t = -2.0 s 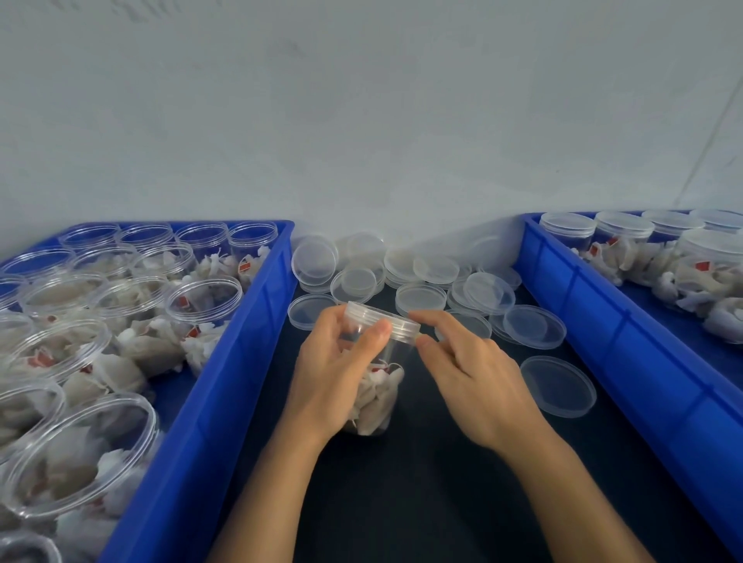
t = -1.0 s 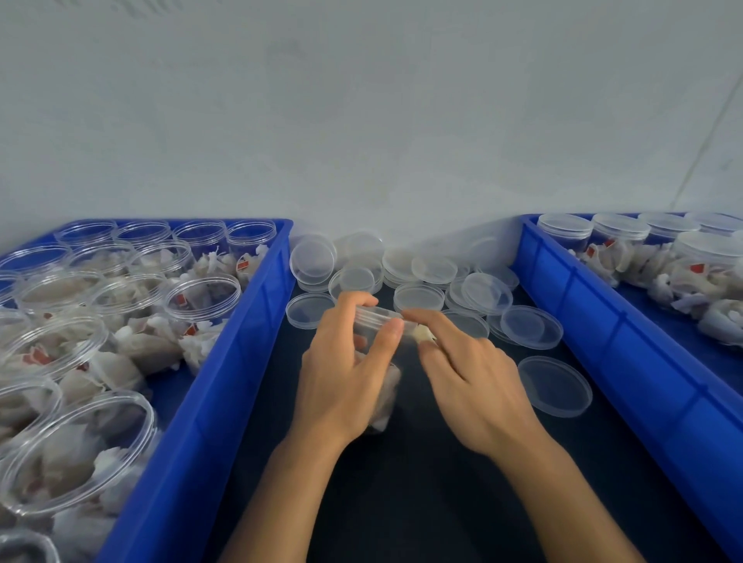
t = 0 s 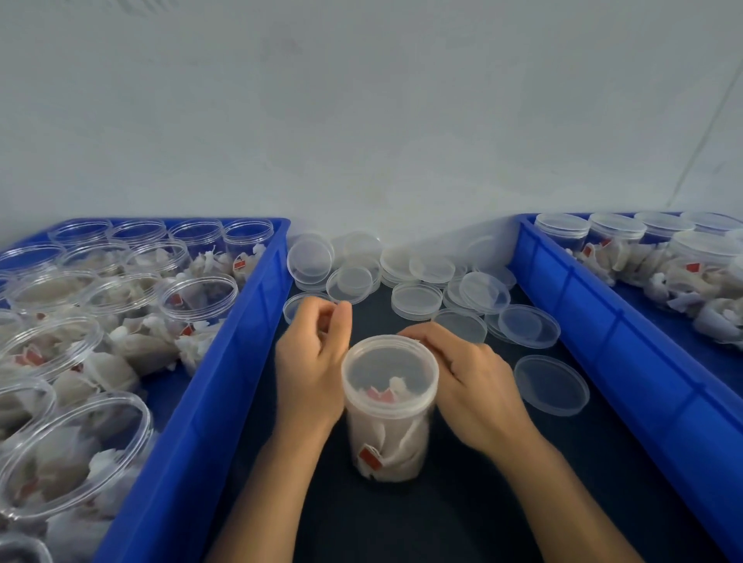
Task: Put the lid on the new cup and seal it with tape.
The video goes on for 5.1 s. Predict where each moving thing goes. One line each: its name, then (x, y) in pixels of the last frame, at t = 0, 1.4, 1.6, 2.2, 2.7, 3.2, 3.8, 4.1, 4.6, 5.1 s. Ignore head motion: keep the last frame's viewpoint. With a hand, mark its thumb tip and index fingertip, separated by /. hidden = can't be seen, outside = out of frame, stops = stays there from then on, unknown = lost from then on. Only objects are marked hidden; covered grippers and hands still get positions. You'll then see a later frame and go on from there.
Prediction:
lidded clear plastic cup of sachets: (389, 409) (383, 366) (381, 371) (382, 378) (380, 373) (374, 373) (370, 376) (373, 370) (372, 360) (369, 360)
roll of clear tape: hidden hidden hidden (452, 352) (446, 350) (429, 337) (430, 346) stops
left hand: (341, 306)/(345, 326) (393, 319)/(368, 293) (377, 314)/(374, 295) (377, 319)/(378, 315) (391, 316)/(360, 295) (393, 324)/(369, 300) (385, 325)/(366, 300) (405, 336)/(368, 296) (409, 335)/(374, 299) (406, 339)/(366, 304)
right hand: (421, 349)/(399, 340) (442, 329)/(427, 335) (436, 332)/(424, 339) (423, 334)/(419, 320) (420, 332)/(415, 319) (427, 337)/(409, 318) (411, 338)/(403, 323) (414, 334)/(405, 322) (415, 339)/(422, 328) (412, 344)/(412, 349)

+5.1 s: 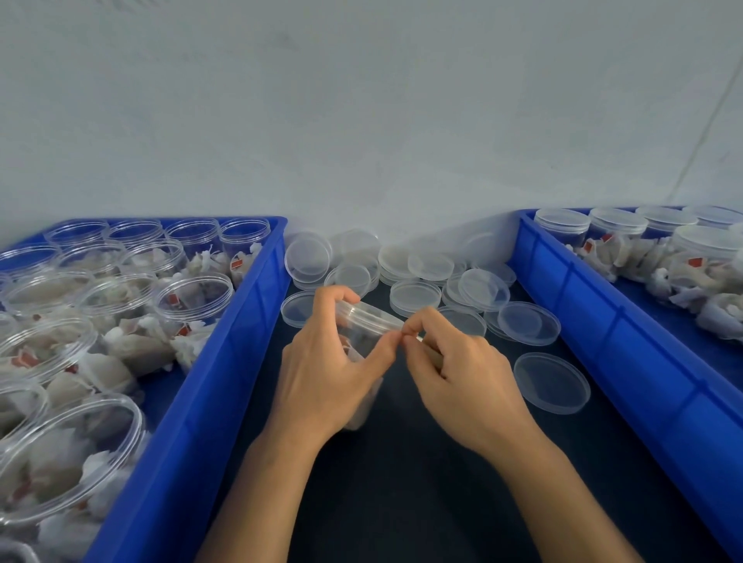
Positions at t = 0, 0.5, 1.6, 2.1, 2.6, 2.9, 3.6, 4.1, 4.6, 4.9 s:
lidded clear plastic cup of sachets: (362, 360) (370, 351) (337, 327) (308, 328) (308, 328) (308, 328) (308, 328) (315, 324) (347, 343) (397, 353)
roll of clear tape: (430, 346) (436, 341) (450, 317) (422, 341) (424, 342) (428, 342) (420, 343) (429, 364) (414, 375) (414, 375)
left hand: (402, 338)/(361, 303) (412, 332)/(363, 305) (369, 315)/(318, 300) (408, 321)/(389, 314) (402, 324)/(395, 327) (406, 321)/(407, 332) (396, 338)/(401, 331) (348, 320)/(324, 294) (353, 303)/(326, 267) (381, 310)/(385, 288)
right hand: (408, 343)/(408, 347) (415, 333)/(423, 341) (434, 305)/(435, 314) (437, 326)/(412, 322) (440, 337)/(414, 320) (448, 336)/(426, 317) (432, 340)/(425, 326) (383, 370)/(385, 359) (406, 312)/(399, 287) (416, 305)/(407, 281)

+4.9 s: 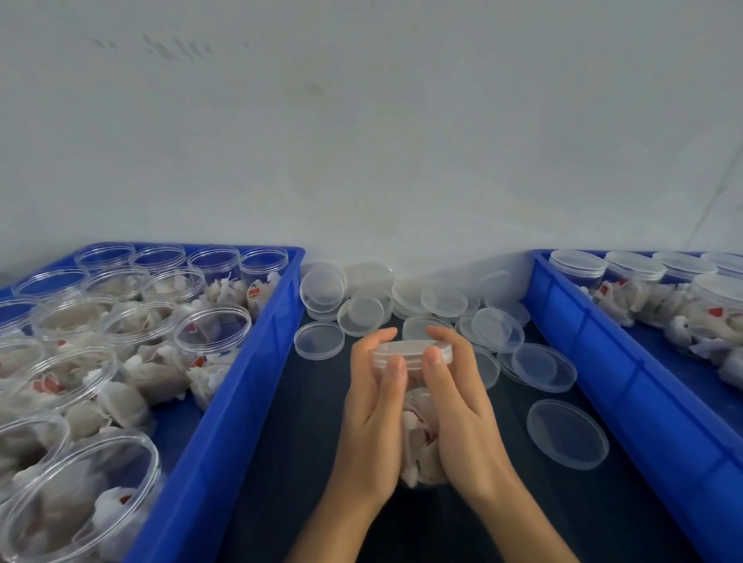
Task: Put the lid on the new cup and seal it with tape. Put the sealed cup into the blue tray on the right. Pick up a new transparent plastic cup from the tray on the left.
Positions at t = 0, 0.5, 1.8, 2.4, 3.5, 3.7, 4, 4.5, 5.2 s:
lidded clear plastic cup of sachets: (416, 409) (447, 391) (637, 296) (614, 296) hidden hidden hidden (610, 300) (610, 300)
clear plastic cup of sachets: (216, 355) (216, 355) (216, 355) (216, 355) (216, 355) (216, 355) (208, 365) (220, 272) (334, 366)
left hand: (399, 358)/(402, 332) (412, 354)/(420, 331) (619, 303)/(605, 261) (606, 297)/(587, 277) (305, 368)/(305, 346) (267, 345)/(229, 325) unknown
right hand: (434, 355)/(425, 327) (464, 344)/(444, 322) (616, 280)/(641, 264) (594, 287)/(614, 268) (332, 367)/(322, 366) (239, 310)/(237, 293) (181, 363)/(197, 299) (200, 256)/(245, 190) (309, 378)/(330, 317)

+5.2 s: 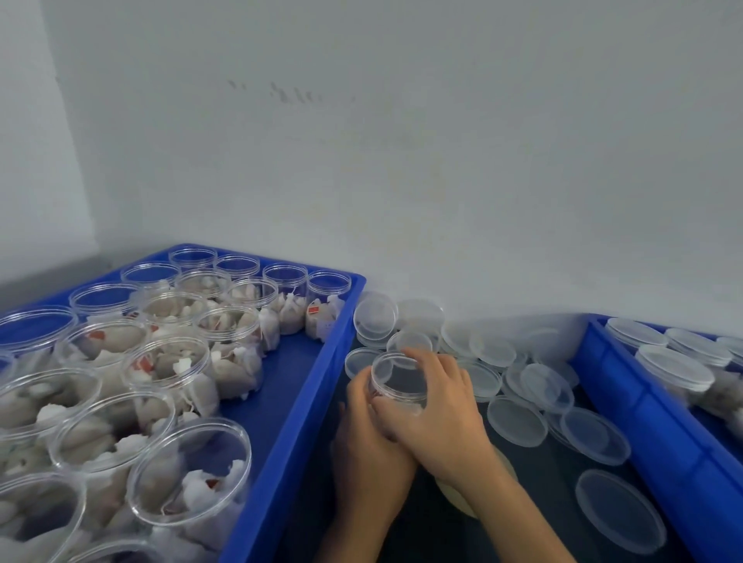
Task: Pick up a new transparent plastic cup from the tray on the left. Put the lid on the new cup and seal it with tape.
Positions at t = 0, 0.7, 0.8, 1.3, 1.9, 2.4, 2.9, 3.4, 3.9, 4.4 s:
clear plastic cup of sachets: (398, 395) (375, 389) (374, 390) (379, 392) (429, 412) (439, 419) (434, 428) (438, 428) stops
translucent round plastic lid: (362, 363) (399, 360) (404, 359) (436, 356) (501, 371) (444, 384) (433, 380) (440, 382) stops
left hand: (412, 412)/(383, 364) (407, 402)/(345, 364) (407, 402)/(344, 364) (413, 403)/(352, 365) (460, 434)/(407, 374) (469, 435)/(405, 359) (453, 411)/(407, 365) (451, 413)/(402, 356) (451, 413)/(408, 360) (442, 411)/(431, 372)
right hand: (376, 402)/(397, 347) (379, 394)/(372, 374) (383, 391)/(379, 382) (457, 370)/(454, 372) (534, 396)/(520, 397) (479, 404)/(475, 423) (469, 408)/(475, 372) (472, 411)/(475, 381) (472, 414)/(479, 384) (463, 415)/(475, 389)

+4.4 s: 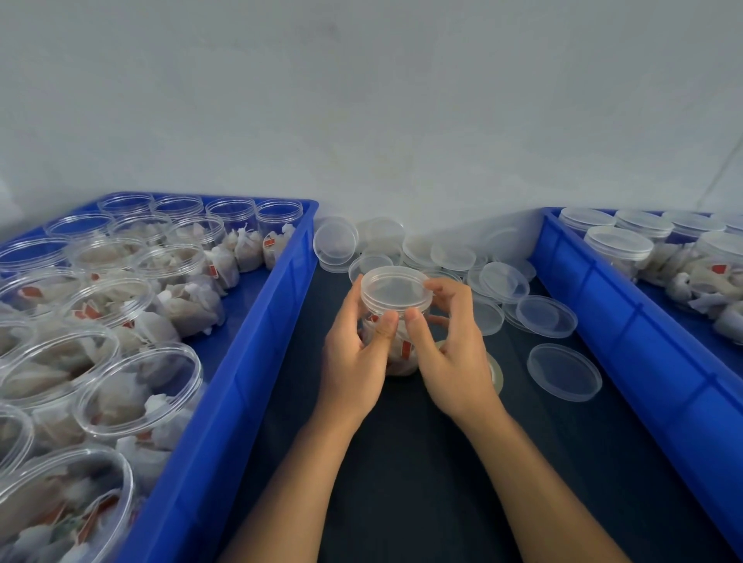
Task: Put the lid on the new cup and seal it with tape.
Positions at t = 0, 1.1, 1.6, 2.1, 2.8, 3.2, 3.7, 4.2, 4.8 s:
translucent round plastic lid: (396, 288) (397, 291) (393, 292) (393, 293) (392, 296) (396, 294) (402, 289) (413, 294) (412, 296)
left hand: (393, 308)/(382, 275) (372, 301)/(364, 276) (357, 305)/(361, 290) (356, 302)/(356, 278) (356, 296)/(369, 295) (378, 337)/(376, 288) (429, 342)/(376, 271) (413, 338)/(371, 272) (413, 327)/(373, 268)
right hand: (413, 308)/(425, 284) (400, 323)/(432, 273) (389, 334)/(419, 282) (387, 336)/(424, 294) (384, 339)/(419, 287) (405, 320)/(422, 266) (407, 315)/(420, 288) (385, 327)/(410, 278) (385, 313)/(416, 278)

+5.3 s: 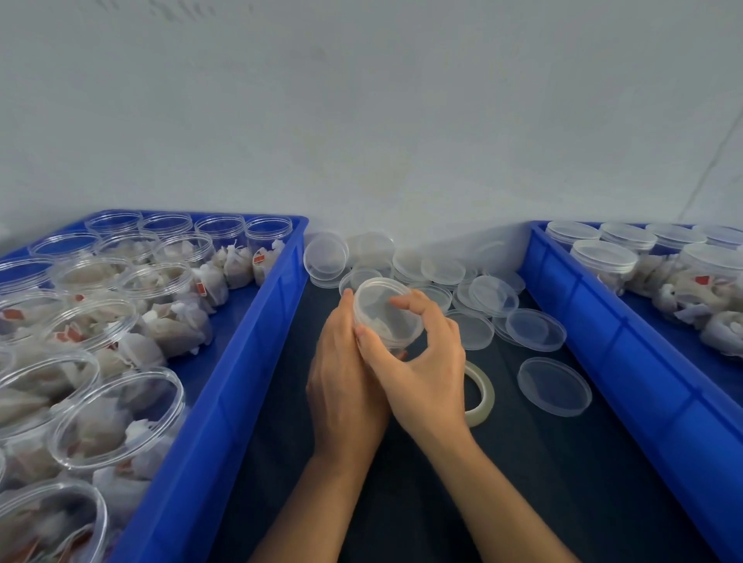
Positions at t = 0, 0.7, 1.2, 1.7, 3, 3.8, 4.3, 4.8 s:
roll of clear tape: (467, 392) (432, 377) (429, 336) (431, 336) (417, 319) (424, 343) stops
clear plastic cup of sachets: (383, 334) (358, 332) stops
translucent round plastic lid: (388, 311) (358, 303) stops
left hand: (399, 342)/(347, 292) (395, 346)/(314, 293) (375, 342)/(384, 310) (407, 344)/(407, 306) (414, 342)/(403, 322) (415, 349)/(410, 329) (412, 343)/(404, 312) (404, 342)/(404, 328)
right hand: (363, 334)/(390, 302) (408, 391)/(407, 353) (437, 331)/(417, 308) (432, 324)/(421, 323) (434, 347)/(414, 317) (440, 349)/(420, 320) (433, 344)/(419, 329) (431, 344)/(413, 320)

